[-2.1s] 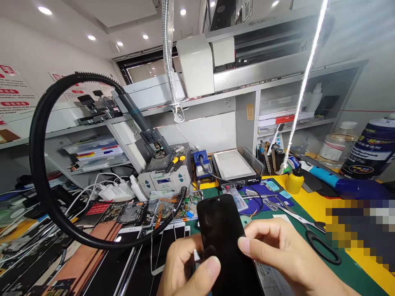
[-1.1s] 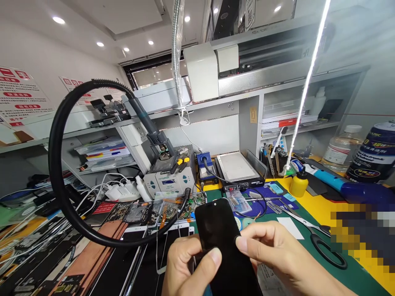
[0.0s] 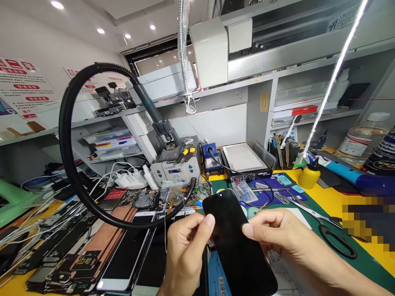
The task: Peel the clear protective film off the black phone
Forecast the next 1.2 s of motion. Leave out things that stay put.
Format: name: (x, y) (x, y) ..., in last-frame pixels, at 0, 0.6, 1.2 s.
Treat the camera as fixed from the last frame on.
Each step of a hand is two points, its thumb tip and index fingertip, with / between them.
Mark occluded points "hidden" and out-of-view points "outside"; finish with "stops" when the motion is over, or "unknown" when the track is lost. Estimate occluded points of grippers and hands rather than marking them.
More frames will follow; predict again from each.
black phone screen assembly: (238, 245) (244, 245) (231, 219)
left hand: (208, 214)/(200, 247) (205, 210)/(217, 234) (213, 207)/(210, 218)
right hand: (241, 232)/(260, 249) (243, 221)/(250, 228) (244, 212)/(231, 226)

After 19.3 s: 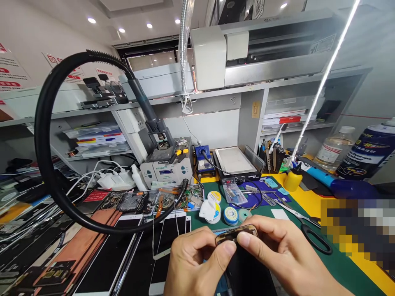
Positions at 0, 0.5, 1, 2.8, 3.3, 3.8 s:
black phone screen assembly: (242, 266) (246, 270) (242, 267) hidden hidden (222, 227)
left hand: (229, 240)/(224, 272) (234, 247)/(220, 272) (233, 249)/(227, 265) unknown

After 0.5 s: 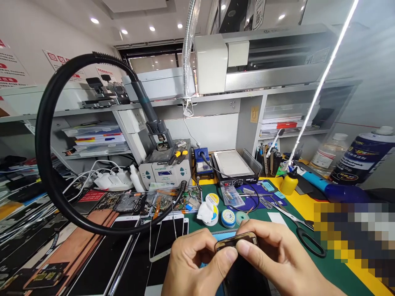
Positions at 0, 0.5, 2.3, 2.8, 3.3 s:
black phone screen assembly: (243, 271) (239, 269) hidden hidden (221, 228)
left hand: (232, 248)/(218, 273) (231, 250)/(224, 267) unknown

